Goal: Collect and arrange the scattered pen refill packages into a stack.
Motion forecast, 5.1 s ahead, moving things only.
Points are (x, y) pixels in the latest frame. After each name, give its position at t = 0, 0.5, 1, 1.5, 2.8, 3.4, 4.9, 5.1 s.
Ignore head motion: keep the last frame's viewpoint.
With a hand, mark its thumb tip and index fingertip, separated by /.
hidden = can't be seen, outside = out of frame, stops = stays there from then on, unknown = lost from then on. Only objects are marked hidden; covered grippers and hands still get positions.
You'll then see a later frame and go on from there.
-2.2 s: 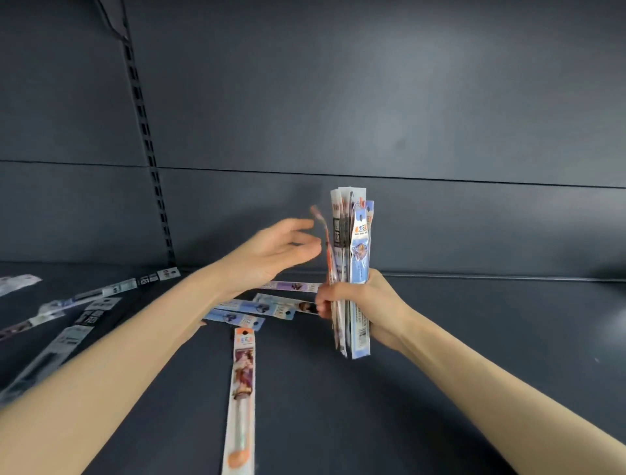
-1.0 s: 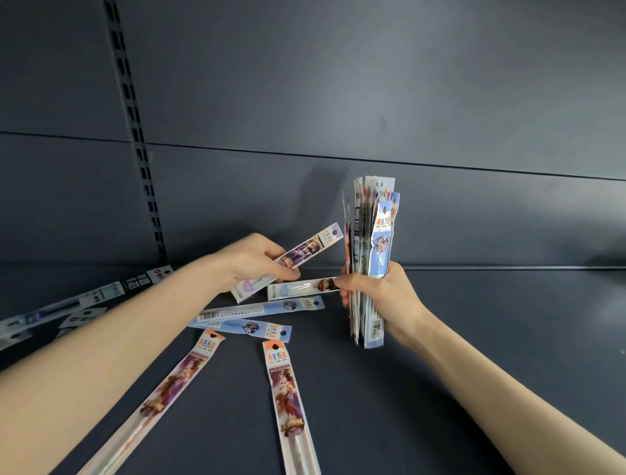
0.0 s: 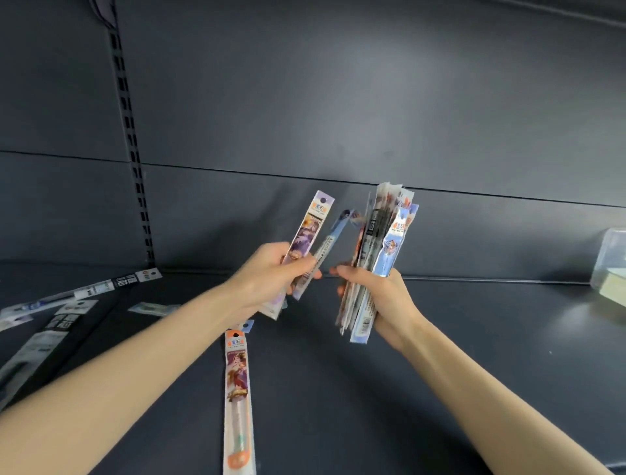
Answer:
stack of pen refill packages: (377, 261) (433, 280) (414, 274) (397, 274) (355, 292) (254, 261) (249, 251) (258, 247)
purple cartoon refill package: (297, 254) (343, 292) (341, 293) (337, 266) hidden hidden hidden hidden
pale blue refill package: (322, 255) (366, 283) (376, 285) hidden hidden hidden hidden hidden
blue cartoon refill package: (220, 306) (220, 306) (220, 306) (220, 306) (220, 306) (220, 306) (161, 199) (201, 226)
blue cartoon refill package: (166, 310) (166, 310) (166, 310) (166, 310) (166, 310) (166, 310) (144, 238) (166, 269)
orange cartoon refill package: (115, 384) (115, 384) (115, 384) (115, 384) (115, 384) (115, 384) (203, 277) (206, 264)
left hand: (315, 257)/(319, 261) (362, 299)/(369, 289) (369, 303)/(364, 305) (344, 271)/(349, 268) (385, 272)/(380, 266) (198, 322)/(203, 292) (170, 232)/(176, 231) (198, 263)/(209, 263)
right hand: (335, 270)/(338, 262) (399, 286)/(381, 274) (377, 286)/(364, 270) (363, 299)/(359, 284) (323, 329)/(316, 303) (223, 291)/(230, 277) (210, 270)/(219, 260) (212, 260)/(221, 246)

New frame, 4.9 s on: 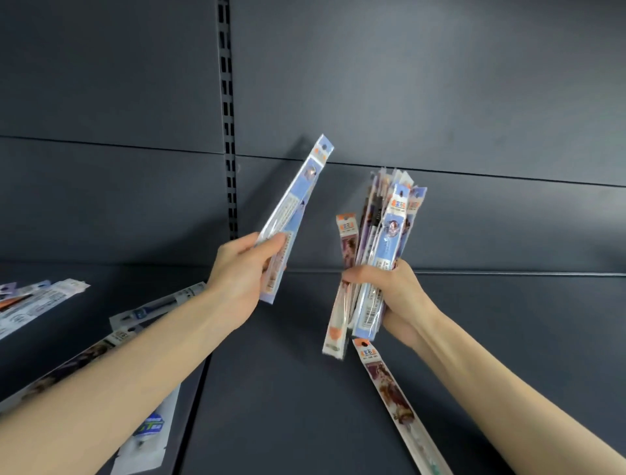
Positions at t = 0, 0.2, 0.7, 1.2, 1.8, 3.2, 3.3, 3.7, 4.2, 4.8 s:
stack of pen refill packages: (383, 255) (396, 251) (418, 240) (399, 230) (304, 278) (524, 342) (529, 347) (480, 348) (303, 281) (227, 273)
blue cartoon refill package: (291, 199) (338, 229) (349, 243) (342, 271) hidden hidden hidden hidden hidden hidden
blue cartoon refill package: (285, 245) (320, 280) (367, 261) hidden hidden hidden hidden hidden hidden hidden
orange cartoon refill package: (343, 286) (349, 272) hidden hidden hidden hidden hidden hidden hidden hidden
orange cartoon refill package: (404, 415) (404, 415) (404, 415) (404, 415) (404, 415) (397, 421) (402, 421) (424, 368) (261, 296) (199, 291)
left hand: (286, 234)/(288, 232) (322, 268)/(330, 267) (333, 278)/(342, 293) (340, 264)/(336, 245) (337, 260)/(325, 221) (430, 426)/(371, 374) (425, 427)/(398, 402) (411, 377)/(418, 370) (247, 313)/(263, 302) (250, 245)/(247, 219)
right hand: (338, 276)/(347, 265) (346, 266)/(344, 249) (368, 247)/(369, 235) (345, 259)/(345, 237) (275, 314)/(283, 257) (476, 390)/(479, 353) (485, 399)/(483, 357) (440, 398)/(433, 362) (255, 298)/(255, 278) (195, 310)/(211, 268)

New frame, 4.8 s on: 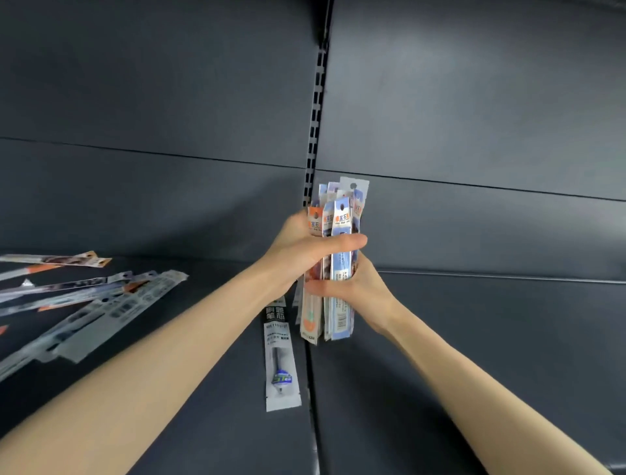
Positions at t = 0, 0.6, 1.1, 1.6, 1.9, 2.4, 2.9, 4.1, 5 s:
stack of pen refill packages: (334, 261) (332, 267) (347, 265) (345, 265) (348, 265) (350, 264) (358, 262) (349, 265) (338, 267)
orange cartoon refill package: (312, 275) (310, 274) (325, 268) (320, 269) (324, 268) (328, 266) (337, 258) hidden hidden
gray and black refill package: (268, 287) (268, 287) (268, 287) (271, 291) (276, 291) (275, 249) (301, 241) (315, 253) (322, 269)
gray and black refill package: (280, 351) (280, 351) (280, 351) (283, 328) (268, 316) (276, 278) (307, 274) (297, 250) hidden
left hand: (361, 239)/(354, 219) (359, 248)/(361, 234) (290, 328)/(274, 270) (291, 317)/(270, 293) (286, 304)/(267, 284) (284, 266)/(275, 263) (303, 267)/(308, 257) (299, 269)/(301, 263) (315, 285)/(310, 276)
right hand: (306, 291)/(310, 260) (304, 297)/(309, 264) (317, 286)/(323, 265) (312, 288)/(318, 265) (313, 286)/(323, 263) (318, 282)/(326, 262) (326, 272)/(316, 245) (317, 275)/(319, 253) (310, 280)/(310, 257)

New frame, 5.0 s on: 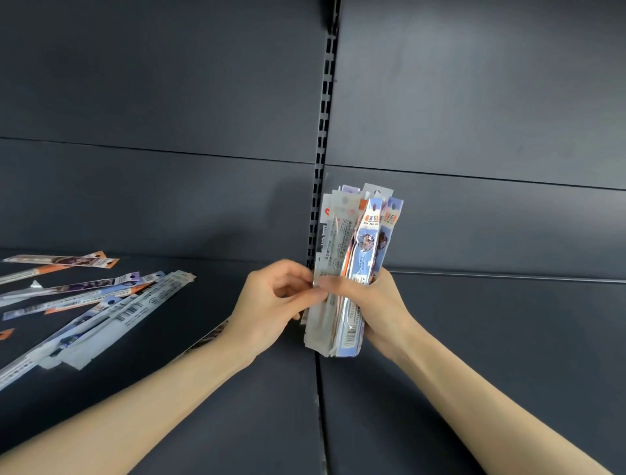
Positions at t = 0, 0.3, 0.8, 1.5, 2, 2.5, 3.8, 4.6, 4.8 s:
stack of pen refill packages: (349, 270) (358, 262) (331, 278) (324, 280) (303, 287) (179, 260) (172, 255) (165, 252) (157, 252)
purple cartoon refill package: (205, 338) (205, 338) (205, 338) (205, 338) (175, 361) (68, 281) (84, 264) hidden hidden
translucent gray refill packages: (128, 318) (128, 318) (128, 318) (128, 318) (128, 318) (128, 318) (127, 310) (125, 267) (119, 282)
blue cartoon refill package: (44, 348) (44, 348) (44, 348) (44, 348) (44, 348) (44, 348) (44, 348) outside outside
left hand: (325, 290)/(319, 280) (314, 266)/(318, 249) (361, 255)/(350, 225) (293, 278)/(294, 256) (210, 333)/(216, 309) (119, 261)/(129, 244) (110, 332)/(119, 306) (101, 294)/(122, 281) (108, 300)/(124, 292)
right hand: (320, 284)/(320, 259) (327, 281)/(330, 250) (301, 309)/(307, 264) (297, 312)/(295, 281) (271, 319)/(274, 286) (137, 290)/(144, 259) (135, 280)/(147, 256) (116, 260)/(141, 241) (110, 261)/(135, 245)

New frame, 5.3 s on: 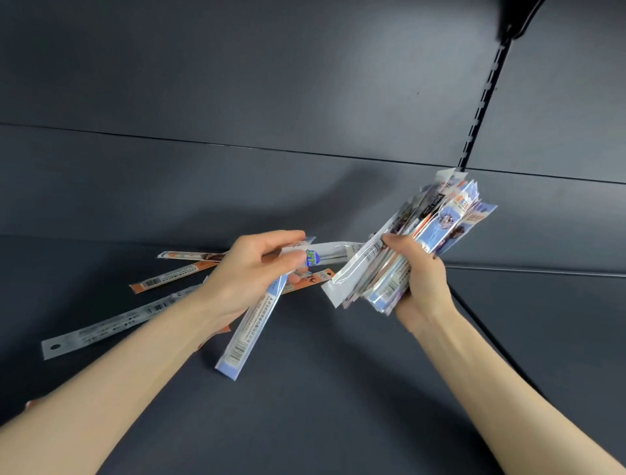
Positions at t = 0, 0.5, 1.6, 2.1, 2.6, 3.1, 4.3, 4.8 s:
stack of pen refill packages: (416, 243) (380, 245) (354, 254) (343, 260) (341, 267) (332, 269) (241, 229) (253, 229)
translucent gray refill packages: (362, 260) (333, 284) hidden hidden hidden hidden hidden hidden
blue cartoon refill package: (260, 311) (299, 264) (312, 264) hidden hidden hidden hidden hidden
left hand: (303, 255)/(308, 233) (312, 230)/(309, 199) (324, 246)/(323, 227) (328, 252)/(329, 241) (333, 269)/(331, 242) (364, 256)/(358, 223) (236, 205)/(256, 210) (203, 266)/(199, 261)
right hand: (380, 239)/(377, 231) (342, 261)/(350, 241) (321, 281)/(325, 247) (313, 296)/(314, 254) (311, 302)/(310, 259) (303, 306)/(307, 255) (212, 255)/(221, 231) (220, 247)/(236, 227)

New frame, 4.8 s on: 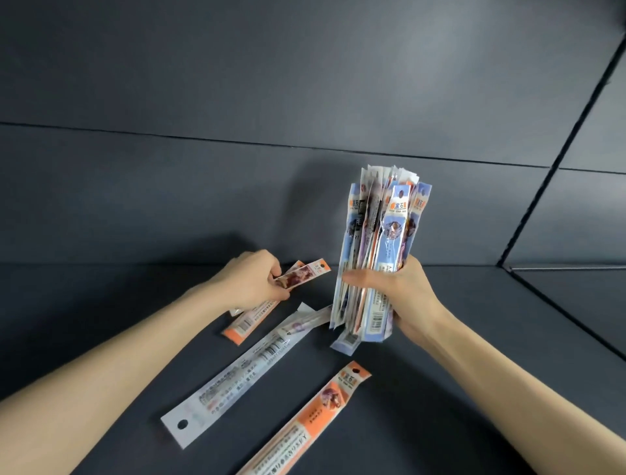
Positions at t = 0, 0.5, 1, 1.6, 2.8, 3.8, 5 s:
stack of pen refill packages: (377, 253) (406, 241) (557, 281) (556, 307) (541, 299) (536, 308) (414, 310)
orange cartoon refill package: (281, 285) (328, 218) (502, 281) hidden hidden hidden hidden
orange cartoon refill package: (262, 306) (323, 250) (533, 285) hidden hidden hidden hidden
purple cartoon refill package: (305, 322) (305, 322) (305, 322) (305, 322) (377, 278) hidden hidden
blue and orange refill packages: (348, 340) (348, 340) (348, 340) (348, 340) (392, 285) (482, 299) hidden
translucent gray refill package: (243, 372) (243, 372) (243, 372) (243, 372) (243, 372) (243, 372) (259, 359)
orange cartoon refill package: (296, 433) (296, 433) (296, 433) (296, 433) (296, 433) (296, 433) (255, 413)
left hand: (289, 290)/(278, 283) (336, 223)/(338, 232) (499, 261)/(508, 261) (593, 284)/(561, 256) (398, 285)/(393, 291) (608, 320)/(527, 265) (306, 411)/(268, 329)
right hand: (343, 277)/(348, 249) (372, 267)/(373, 237) (528, 316)/(498, 271) (516, 349)/(495, 299) (522, 332)/(494, 293) (500, 343)/(483, 294) (389, 361)/(382, 313)

